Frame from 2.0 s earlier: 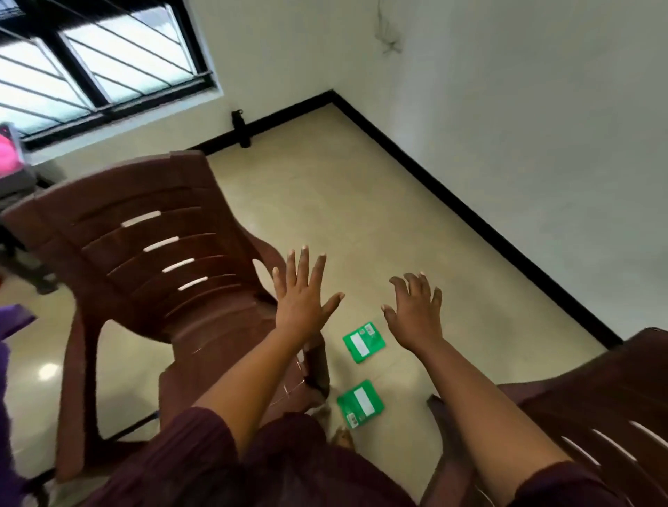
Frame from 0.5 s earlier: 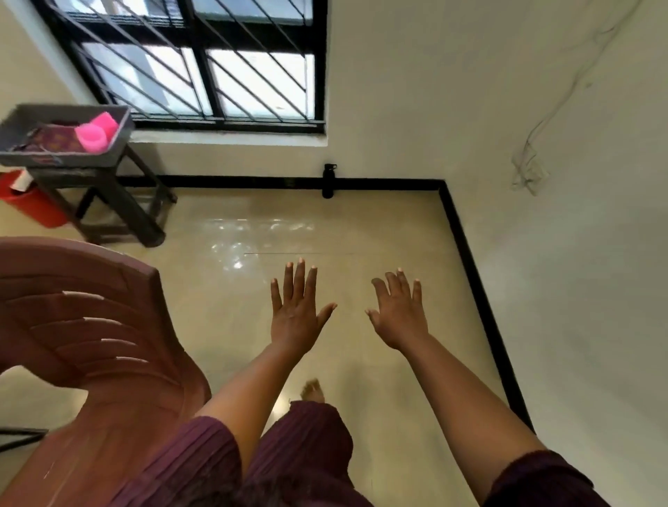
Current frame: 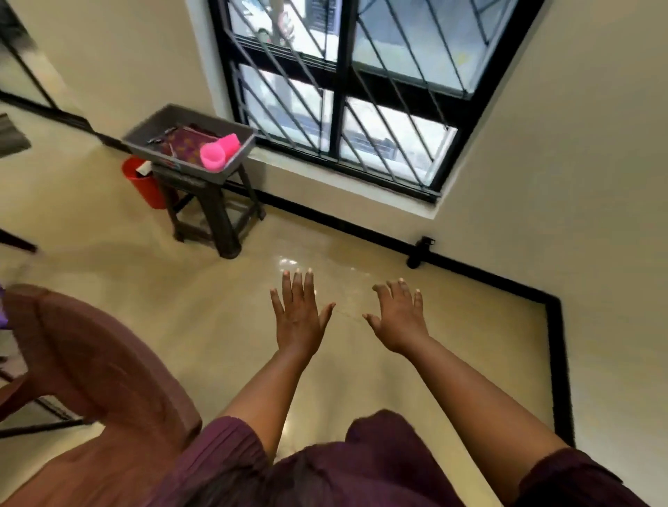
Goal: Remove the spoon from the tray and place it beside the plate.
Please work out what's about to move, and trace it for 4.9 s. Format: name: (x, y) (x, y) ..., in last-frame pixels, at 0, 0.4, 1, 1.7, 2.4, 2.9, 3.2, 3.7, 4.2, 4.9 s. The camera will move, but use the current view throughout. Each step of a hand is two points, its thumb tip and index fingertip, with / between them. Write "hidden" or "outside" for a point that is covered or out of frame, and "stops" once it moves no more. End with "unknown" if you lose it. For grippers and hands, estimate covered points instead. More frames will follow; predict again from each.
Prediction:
metal spoon: hidden (174, 149) (174, 149) (174, 149) (173, 147) (178, 150) (179, 142) (186, 148) (179, 134) (88, 61)
metal spoon (from a bunch of spoons): (162, 136) (162, 136) (162, 136) (162, 136) (162, 136) (175, 136) (167, 127) (162, 147) (160, 134) (80, 72)
left hand: (329, 303)/(304, 276) (270, 214)/(245, 206) (180, 154)/(165, 166) (131, 110)/(125, 107) (159, 128)/(162, 126) (173, 136)/(173, 134) (163, 130)/(164, 123) (155, 145)/(154, 144) (159, 130)/(157, 136) (82, 70)/(82, 69)
right hand: (365, 307)/(374, 279) (306, 209)/(305, 188) (213, 147)/(209, 134) (151, 105)/(157, 106) (169, 144)/(180, 146) (173, 146)/(179, 150) (175, 140)/(176, 142) (182, 149)/(181, 150) (175, 136)/(171, 134) (86, 69)/(86, 62)

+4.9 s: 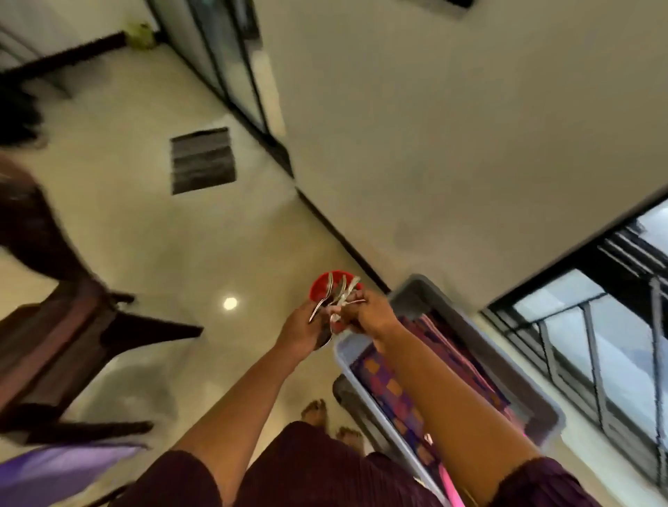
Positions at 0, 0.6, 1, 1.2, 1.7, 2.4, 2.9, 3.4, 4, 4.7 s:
metal spoon: (345, 298) (88, 489) outside outside outside outside outside outside outside outside
metal spoon (from a bunch of spoons): (325, 300) outside outside outside outside outside outside outside outside outside
left hand: (331, 312)/(331, 318) outside outside outside outside outside outside outside outside outside
right hand: (338, 315)/(344, 309) (102, 458)/(93, 453) outside outside outside outside outside outside outside outside

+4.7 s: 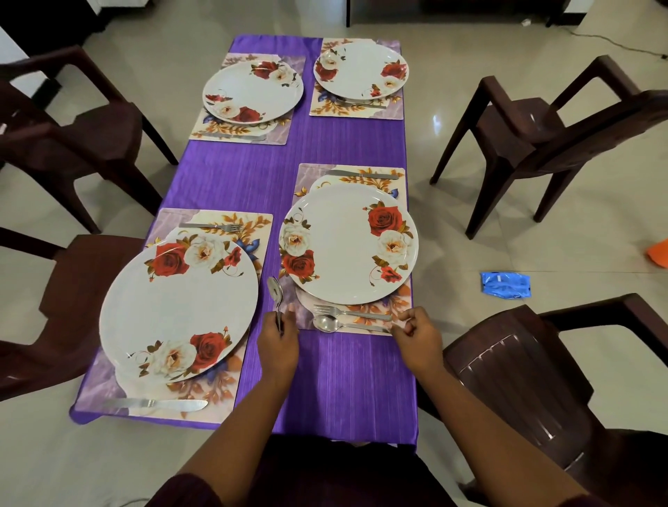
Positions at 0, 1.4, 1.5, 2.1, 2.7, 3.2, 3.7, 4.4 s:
metal spoon: hidden (189, 392) (183, 403) (133, 437) (141, 288) (193, 220) (220, 217) (218, 217)
metal spoon (from a bunch of spoons): (277, 303) (156, 358) (132, 364) (62, 407) (79, 257) (143, 197) (180, 201) (161, 196)
left hand: (285, 312)/(291, 324) (153, 377)/(163, 380) (134, 382)/(141, 386) (74, 437)/(76, 430) (95, 278)/(90, 279) (154, 211)/(154, 211) (184, 213)/(184, 214) (169, 206)/(169, 210)
right hand: (393, 326)/(400, 323) (223, 395)/(213, 386) (221, 408)/(213, 391) (178, 443)/(173, 430) (176, 297)/(174, 292) (226, 220)/(227, 217) (252, 220)/(252, 215) (249, 228)/(256, 220)

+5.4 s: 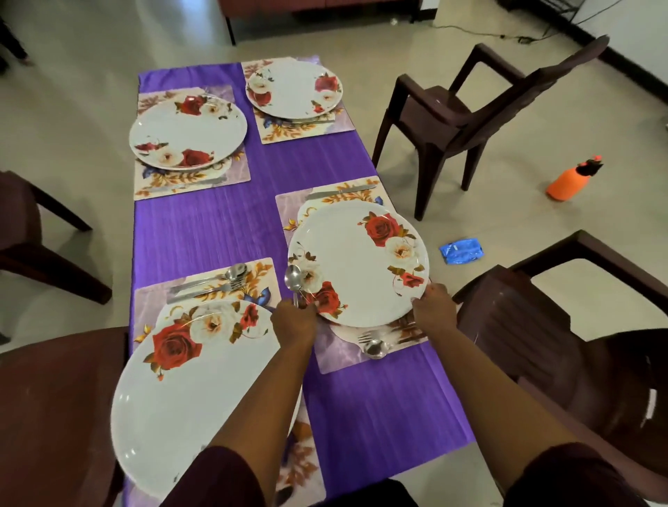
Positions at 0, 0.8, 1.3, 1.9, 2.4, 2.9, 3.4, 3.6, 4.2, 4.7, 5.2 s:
metal spoon (from a bunch of spoons): (294, 286) (307, 296) (356, 312) (363, 326) (356, 321) (330, 324) (241, 358) (102, 452) outside outside outside
left hand: (311, 302)/(304, 308) (332, 313)/(325, 314) (356, 332)/(357, 325) (373, 351)/(363, 353) (365, 344)/(358, 352) (332, 342)/(337, 343) (226, 388)/(244, 393) (90, 491)/(102, 497) outside outside outside
right hand: (414, 301)/(422, 293) (420, 306)/(422, 298) (419, 326)/(415, 316) (427, 342)/(427, 328) (424, 335)/(422, 326) (423, 339)/(435, 318) (227, 353)/(228, 354) (92, 446)/(89, 451) outside outside outside

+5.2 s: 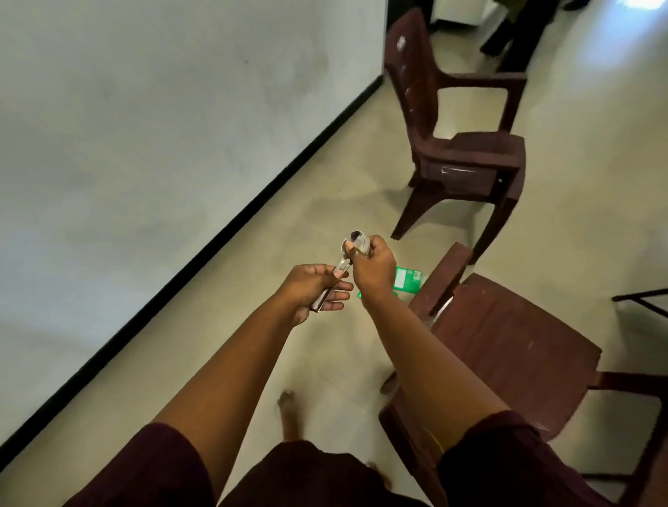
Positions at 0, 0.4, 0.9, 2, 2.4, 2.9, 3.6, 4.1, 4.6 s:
metal spoon (from a bunch of spoons): (340, 269) (375, 201) (475, 130) outside outside outside outside outside outside
left hand: (341, 270)/(346, 274) (371, 202)/(374, 205) (465, 131)/(466, 138) outside outside outside outside outside outside
right hand: (350, 239)/(357, 247) (394, 185)/(397, 191) (492, 121)/(493, 129) outside outside outside outside outside outside

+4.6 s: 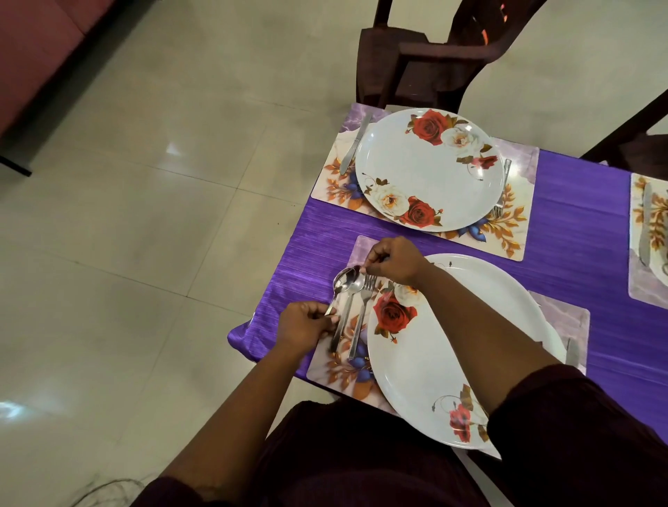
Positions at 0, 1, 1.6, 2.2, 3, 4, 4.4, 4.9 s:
metal spoon (from a bunch of spoons): (337, 293) (292, 321) (189, 284) (143, 182) (314, 34) (442, 108) (510, 136) (541, 187)
left hand: (336, 319)/(335, 314) (298, 334)/(299, 330) (172, 303)/(184, 297) (125, 189)/(133, 191) (300, 30)/(298, 31) (449, 87)/(451, 88) (517, 110)/(524, 110) (544, 162)/(550, 158)
right hand: (367, 273)/(368, 270) (374, 261)/(374, 255) (199, 262)/(200, 256) (174, 173)/(170, 167) (337, 43)/(339, 35) (421, 132)/(439, 129) (499, 164)/(503, 167) (533, 217)/(529, 219)

